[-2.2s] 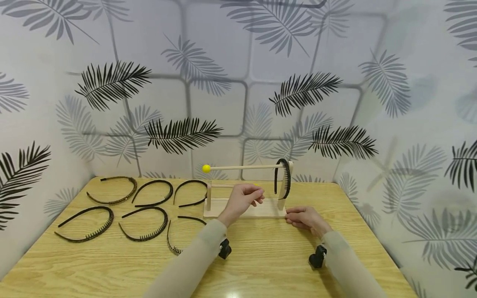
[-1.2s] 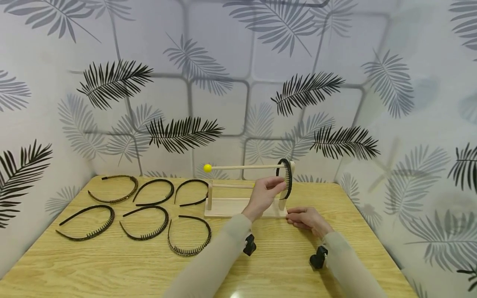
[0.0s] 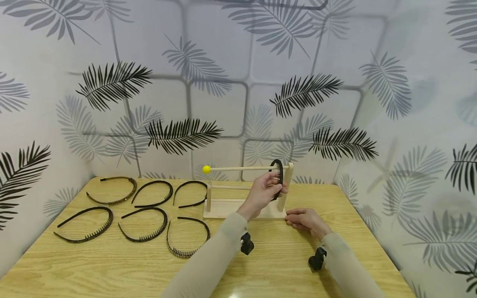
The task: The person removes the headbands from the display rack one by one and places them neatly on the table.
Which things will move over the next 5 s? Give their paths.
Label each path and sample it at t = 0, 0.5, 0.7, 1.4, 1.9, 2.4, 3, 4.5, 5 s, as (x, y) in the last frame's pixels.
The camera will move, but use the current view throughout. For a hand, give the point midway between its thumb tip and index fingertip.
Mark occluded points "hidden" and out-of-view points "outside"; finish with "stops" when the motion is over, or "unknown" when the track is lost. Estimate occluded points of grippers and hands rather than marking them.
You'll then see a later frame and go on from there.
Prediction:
black toothed headband: (279, 177) (272, 178) (270, 179) (258, 179) (248, 178) (240, 177) (227, 177) (208, 177) (202, 176)
left hand: (280, 177) (273, 178) (270, 179) (259, 178) (251, 177) (242, 175) (232, 174) (211, 173) (209, 175)

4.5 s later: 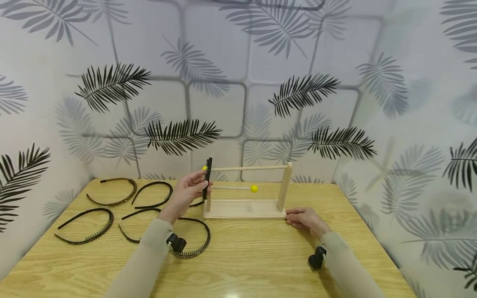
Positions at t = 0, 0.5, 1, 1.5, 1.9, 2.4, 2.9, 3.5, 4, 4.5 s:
black toothed headband: (208, 177) (202, 176) (202, 183) (209, 188) (218, 195) (225, 201) (234, 209) (242, 218) (248, 228) (248, 234)
left hand: (211, 173) (209, 175) (211, 185) (217, 194) (225, 204) (231, 210) (237, 218) (240, 230) (243, 239) (244, 243)

